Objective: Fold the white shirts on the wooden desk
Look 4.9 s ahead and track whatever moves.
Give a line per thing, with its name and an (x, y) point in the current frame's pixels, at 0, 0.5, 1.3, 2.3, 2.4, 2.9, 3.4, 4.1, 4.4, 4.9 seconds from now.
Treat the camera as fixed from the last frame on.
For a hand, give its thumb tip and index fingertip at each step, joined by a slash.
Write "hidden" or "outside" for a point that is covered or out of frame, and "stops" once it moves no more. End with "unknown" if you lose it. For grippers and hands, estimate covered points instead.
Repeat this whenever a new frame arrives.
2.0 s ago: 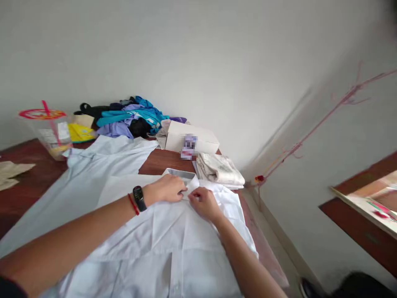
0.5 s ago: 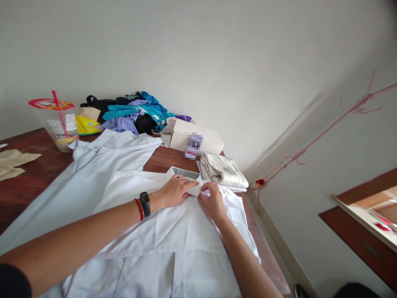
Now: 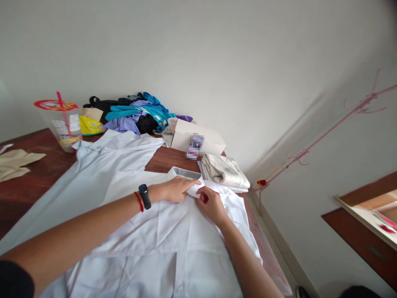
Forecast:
white collared button-up shirt: (180, 233) (181, 234) (179, 235) (179, 234) (181, 234) (178, 235) (175, 237) (172, 240) (172, 241) (176, 244)
right hand: (200, 200)/(197, 197) (195, 199)/(194, 201) (194, 199)/(194, 200) (195, 197)/(193, 193) (196, 195)/(194, 192) (188, 201)/(191, 183) (185, 200)/(191, 182) (183, 197)/(190, 181) (181, 197)/(192, 180) (185, 203)/(197, 184)

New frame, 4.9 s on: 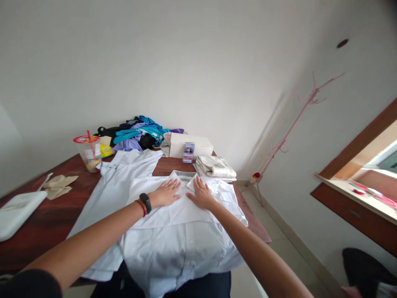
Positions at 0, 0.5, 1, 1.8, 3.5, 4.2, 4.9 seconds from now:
white collared button-up shirt: (185, 223) (184, 227) (186, 230) (180, 247) (189, 248) (190, 242) (190, 245)
left hand: (179, 196)/(182, 184) (116, 244)/(120, 235) (135, 239)/(129, 214) (127, 231)/(119, 244) outside/(161, 281) (119, 271)/(109, 290) (113, 227)/(121, 218)
right hand: (187, 194)/(194, 179) (210, 224)/(209, 212) (210, 223)/(209, 211) (210, 222)/(209, 212) (118, 241)/(133, 223) (119, 245)/(133, 223) (127, 228)/(136, 228)

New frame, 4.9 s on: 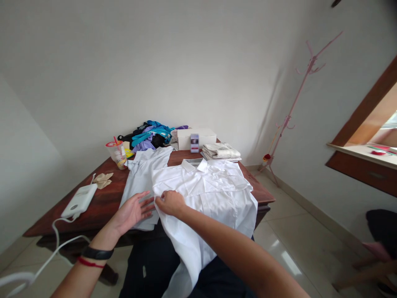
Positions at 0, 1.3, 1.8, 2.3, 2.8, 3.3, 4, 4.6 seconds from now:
white collared button-up shirt: (205, 207) (208, 198) (212, 199) stops
right hand: (156, 197)/(163, 200) (173, 190)/(177, 195) (196, 185)/(188, 187) (197, 185)/(190, 190) (193, 203)/(197, 205) (200, 204)/(204, 205) (213, 199)/(215, 201) (200, 165)/(199, 169)

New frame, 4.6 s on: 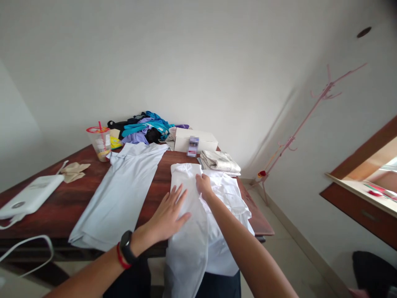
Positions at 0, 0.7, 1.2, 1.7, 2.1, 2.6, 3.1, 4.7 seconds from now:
white collared button-up shirt: (203, 219) (201, 218) (201, 213) (203, 211) (202, 212) (193, 213) (174, 213) (176, 215)
left hand: (187, 211)/(187, 190) (171, 174)/(176, 169) (173, 168)/(171, 169) (179, 167)/(176, 168) (181, 165)/(180, 169) (174, 159)/(174, 162) (162, 162)/(158, 152) (182, 186)/(181, 172)
right hand: (195, 175)/(194, 178) (189, 177)/(188, 177) (190, 178)/(189, 179) (196, 185)/(198, 185) (198, 189)/(201, 182) (190, 182)/(192, 177) (174, 174)/(181, 167) (207, 174)/(207, 176)

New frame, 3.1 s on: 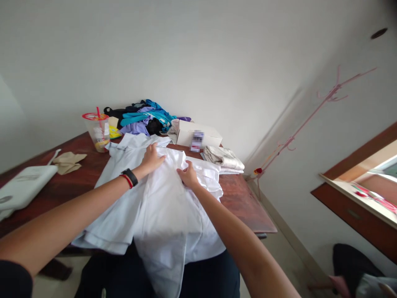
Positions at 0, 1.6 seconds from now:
left hand: (167, 155)/(162, 145) (188, 182)/(187, 166)
right hand: (179, 169)/(185, 161) (214, 170)/(214, 172)

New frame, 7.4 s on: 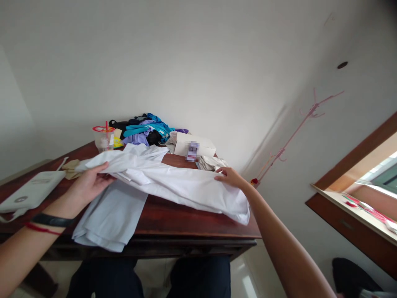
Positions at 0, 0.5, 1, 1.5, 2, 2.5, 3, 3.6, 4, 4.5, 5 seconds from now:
white collared button-up shirt: (174, 184) (152, 186) (154, 187) (153, 186) (154, 190) (155, 188) (153, 192) (155, 192) (156, 192) (158, 193) (167, 197)
left hand: (112, 166)/(115, 162) (139, 218)/(146, 203) (150, 194)/(161, 185) (155, 194)/(174, 192) (140, 203)/(162, 199) (173, 190)/(177, 183) (175, 192)/(170, 178) (159, 183)/(156, 174) (157, 183)/(158, 173) (158, 183)/(160, 173) (136, 179)/(139, 171)
right hand: (215, 179)/(215, 175) (224, 198)/(226, 190) (229, 194)/(230, 195) (228, 191)/(230, 191) (230, 194)/(231, 193) (192, 182)/(192, 176) (204, 189)/(207, 183) (221, 192)/(225, 187) (223, 193)/(227, 189) (228, 193)/(228, 192) (240, 199)/(244, 195)

